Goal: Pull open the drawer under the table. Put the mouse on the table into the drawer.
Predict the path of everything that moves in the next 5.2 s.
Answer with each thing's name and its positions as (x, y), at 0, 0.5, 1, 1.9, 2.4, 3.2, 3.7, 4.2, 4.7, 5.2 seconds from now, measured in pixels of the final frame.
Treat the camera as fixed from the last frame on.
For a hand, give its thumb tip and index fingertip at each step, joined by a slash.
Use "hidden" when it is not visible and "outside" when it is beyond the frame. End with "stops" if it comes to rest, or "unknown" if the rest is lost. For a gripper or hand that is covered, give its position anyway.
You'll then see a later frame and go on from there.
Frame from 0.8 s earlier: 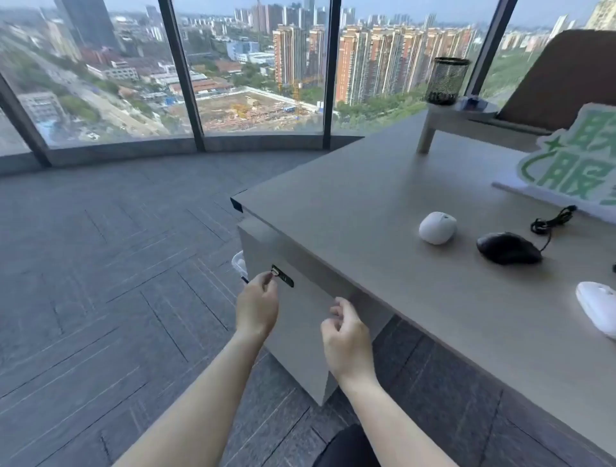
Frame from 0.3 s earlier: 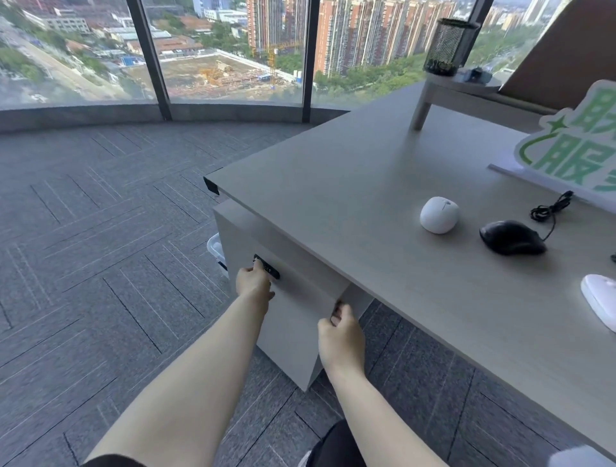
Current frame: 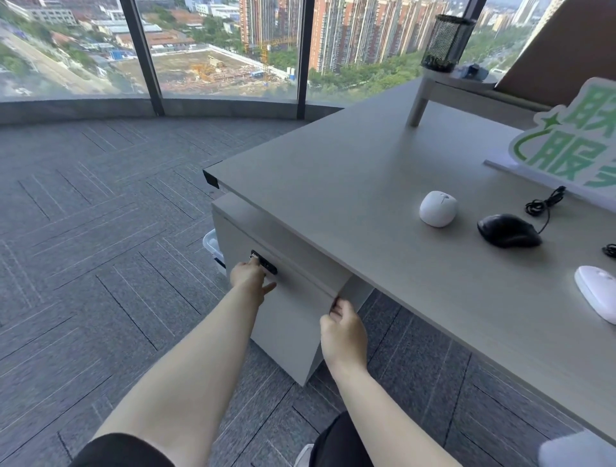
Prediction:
grey wooden drawer: (270, 268) (235, 313) (201, 341) (205, 327) stops
white wireless mouse: (438, 209) (438, 209) (438, 209) (442, 210) (419, 193) (157, 290) (191, 329) (193, 342) stops
black wired mouse: (508, 231) (508, 231) (508, 231) (511, 228) (489, 222) (257, 267) (242, 315) hidden hidden hidden
flat white wireless mouse: (598, 292) (598, 292) (598, 292) (598, 292) (598, 292) (598, 292) (598, 292) (598, 292) (587, 291) (555, 262)
left hand: (258, 261)/(260, 262) (163, 334)/(170, 331) (77, 402)/(92, 392) (444, 226)/(430, 193) (431, 204)/(414, 178) (176, 291)/(143, 276) (206, 333)/(177, 319) (282, 255)/(279, 237) outside/(602, 261) (609, 284)/(585, 241)
right hand: (329, 318)/(328, 301) (236, 397)/(243, 416) outside (496, 228)/(516, 203) (474, 230)/(474, 218) (242, 283)/(237, 245) (242, 326)/(235, 310) (332, 247)/(319, 232) outside outside

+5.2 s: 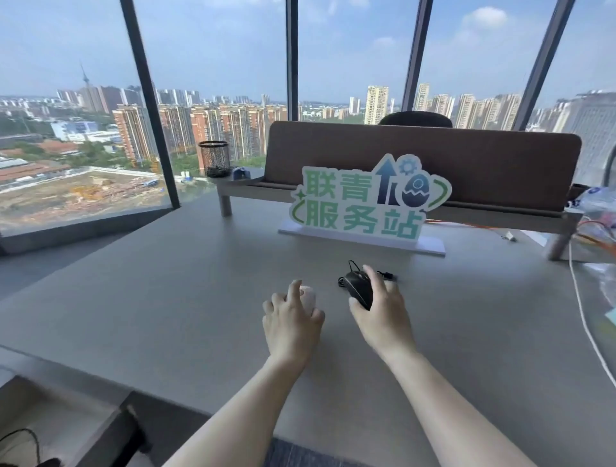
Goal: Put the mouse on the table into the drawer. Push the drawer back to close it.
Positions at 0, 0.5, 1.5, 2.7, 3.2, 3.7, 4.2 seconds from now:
grey wooden drawer: (58, 428) (58, 428) (58, 428) outside outside (55, 416) (49, 405)
flat white wireless mouse: (305, 300) outside hidden outside outside hidden hidden
long black wired mouse: (361, 288) (1, 341) outside outside outside hidden hidden
left hand: (314, 309)/(298, 282) outside outside outside outside (33, 418)/(62, 411) (37, 410)/(69, 404)
right hand: (351, 299)/(364, 267) (41, 342)/(56, 287) outside outside outside (107, 431)/(150, 398) (114, 422)/(139, 406)

